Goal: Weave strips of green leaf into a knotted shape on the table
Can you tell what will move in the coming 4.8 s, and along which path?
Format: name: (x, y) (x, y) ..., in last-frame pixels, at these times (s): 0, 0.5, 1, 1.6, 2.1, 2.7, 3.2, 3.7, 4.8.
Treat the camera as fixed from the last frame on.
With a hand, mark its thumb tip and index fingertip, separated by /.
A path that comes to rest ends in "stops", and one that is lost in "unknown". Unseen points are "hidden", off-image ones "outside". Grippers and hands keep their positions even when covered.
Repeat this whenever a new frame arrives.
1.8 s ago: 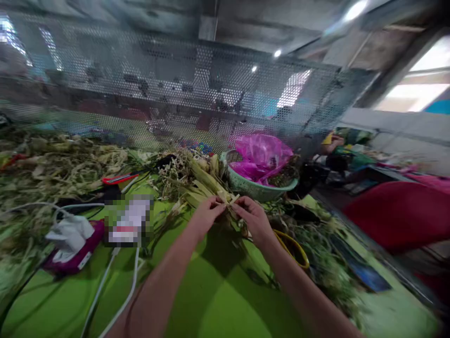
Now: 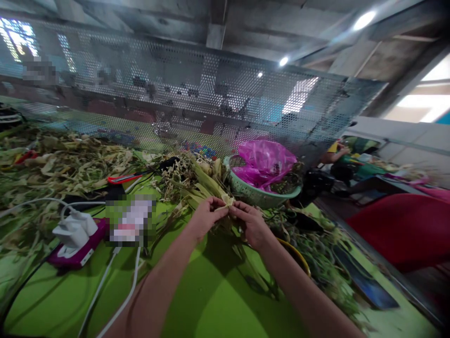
knotted pale green leaf strip: (229, 204) (229, 203) (236, 202) (243, 198) (231, 203) (227, 204) (225, 205) (229, 205) (231, 204)
left hand: (233, 209)/(223, 205) (232, 215)/(228, 210) (229, 221)/(229, 217) (230, 219)/(232, 214) (229, 206)/(228, 203) (226, 206)/(225, 208) (224, 210)/(225, 212) (229, 216)/(226, 214) (234, 214)/(230, 212)
right hand: (229, 208)/(230, 208) (233, 205)/(233, 203) (240, 200)/(241, 199) (248, 197)/(249, 198) (230, 209)/(230, 204) (228, 211)/(230, 203) (231, 207)/(231, 202) (234, 203)/(232, 203) (231, 209)/(233, 209)

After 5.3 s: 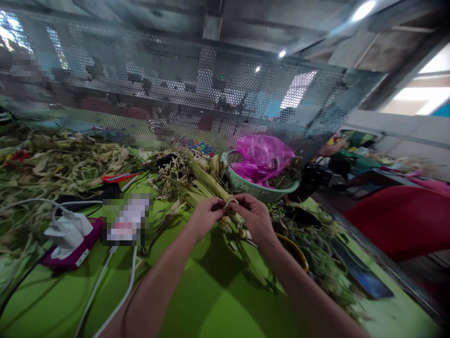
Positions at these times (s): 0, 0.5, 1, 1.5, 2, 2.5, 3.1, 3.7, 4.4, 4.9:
left hand: (230, 211)/(229, 209) (226, 211)/(227, 206) (225, 208)/(224, 205) (229, 208)/(227, 205) (222, 204)/(226, 205) (226, 210)/(232, 205) (228, 204)/(228, 205) (229, 208)/(229, 208) (224, 209)/(223, 200) (229, 210)/(230, 208)

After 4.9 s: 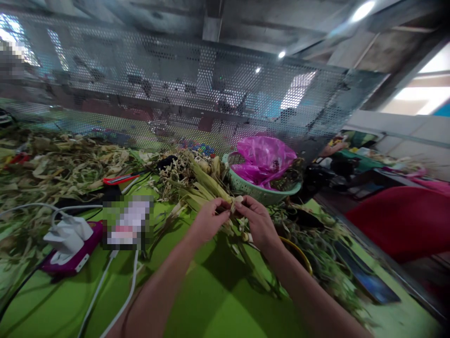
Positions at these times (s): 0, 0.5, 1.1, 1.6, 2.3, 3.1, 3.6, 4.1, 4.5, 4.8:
knotted pale green leaf strip: (235, 204) (232, 203) (226, 202) stops
left hand: (231, 213)/(232, 211) (236, 212)/(230, 211) (224, 202)/(219, 202) (228, 204)/(222, 202) (226, 204)/(223, 202) (228, 206)/(225, 204) (228, 206)/(226, 205) (227, 206)/(226, 205) (227, 208)/(228, 206) (227, 206)/(224, 204)

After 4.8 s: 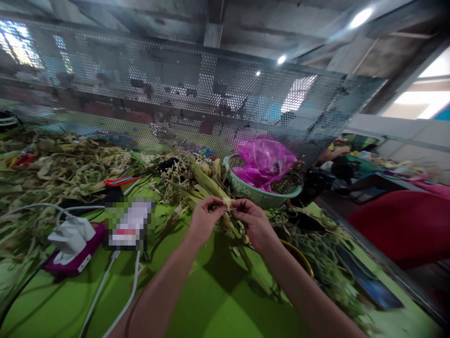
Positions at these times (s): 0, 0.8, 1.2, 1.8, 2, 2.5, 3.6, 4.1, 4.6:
knotted pale green leaf strip: (229, 205) (204, 194) (198, 191) (213, 203) (217, 206) (218, 209) (239, 217) (229, 209) (226, 207)
coiled yellow and red cables: (299, 258) (299, 258) (271, 256) (302, 275) stops
left hand: (228, 208)/(225, 206) (213, 198)/(206, 200) (204, 193)/(198, 194) (216, 202)/(209, 201) (220, 204)/(211, 203) (216, 201)/(214, 206) (235, 222)/(233, 221) (228, 212)/(226, 214) (224, 209)/(221, 212)
right hand: (233, 213)/(235, 205) (246, 204)/(246, 195) (263, 255)/(254, 241) (254, 231)/(250, 227) (221, 224)/(221, 221) (214, 231)/(211, 231) (246, 218)/(245, 219) (255, 238)/(251, 236) (251, 229)/(247, 225)

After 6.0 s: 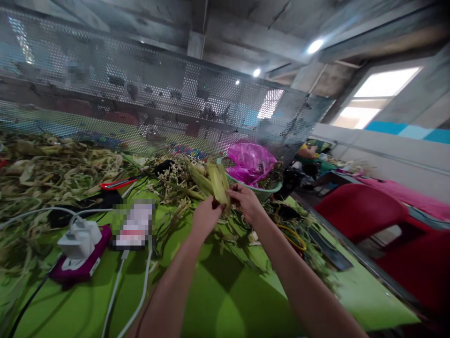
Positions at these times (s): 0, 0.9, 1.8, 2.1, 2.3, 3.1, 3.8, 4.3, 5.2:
long folded green husk: (217, 183) (238, 191) (206, 187) (207, 188) (202, 189) (224, 181) stops
pale green leaf strip: hidden (242, 191) (242, 199) (258, 196) (281, 192) (239, 201) (232, 206) (227, 202) (227, 192)
left hand: (223, 206)/(221, 208) (226, 201)/(218, 198) (205, 195)/(196, 188) (205, 198)/(198, 189) (199, 198)/(191, 189) (237, 206)/(232, 207) (226, 197)/(221, 200) (216, 192)/(212, 193) (233, 201)/(226, 198)
right hand: (226, 190)/(228, 192) (238, 201)/(236, 197) (247, 200)/(249, 194) (263, 194)/(265, 187) (282, 190)/(286, 185) (241, 199)/(239, 194) (241, 199)/(240, 197) (239, 199)/(239, 198) (233, 202)/(235, 206)

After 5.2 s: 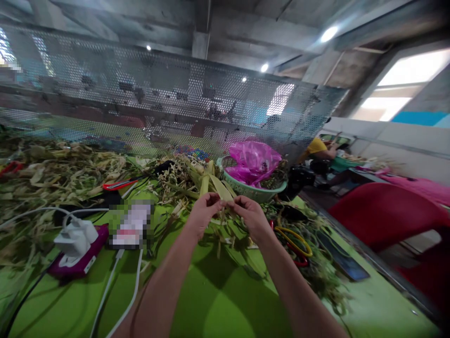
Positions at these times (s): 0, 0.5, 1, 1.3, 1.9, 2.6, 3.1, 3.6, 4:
pale green leaf strip: (222, 192) (230, 196) (286, 185) (259, 187) (234, 192) (238, 192) (234, 193) (235, 200) (230, 196)
left hand: (227, 201)/(222, 198) (204, 194)/(201, 194) (192, 195)/(190, 192) (212, 194)/(207, 186) (231, 210)/(225, 209) (224, 206)/(224, 205) (222, 208)/(227, 205) (227, 223)/(228, 222) (228, 219)/(226, 219)
right hand: (228, 203)/(231, 206) (241, 196)/(243, 199) (294, 189)/(296, 190) (261, 192)/(264, 187) (234, 200)/(235, 197) (237, 197)/(239, 193) (228, 202)/(227, 195) (237, 198)/(239, 199) (242, 195)/(244, 189)

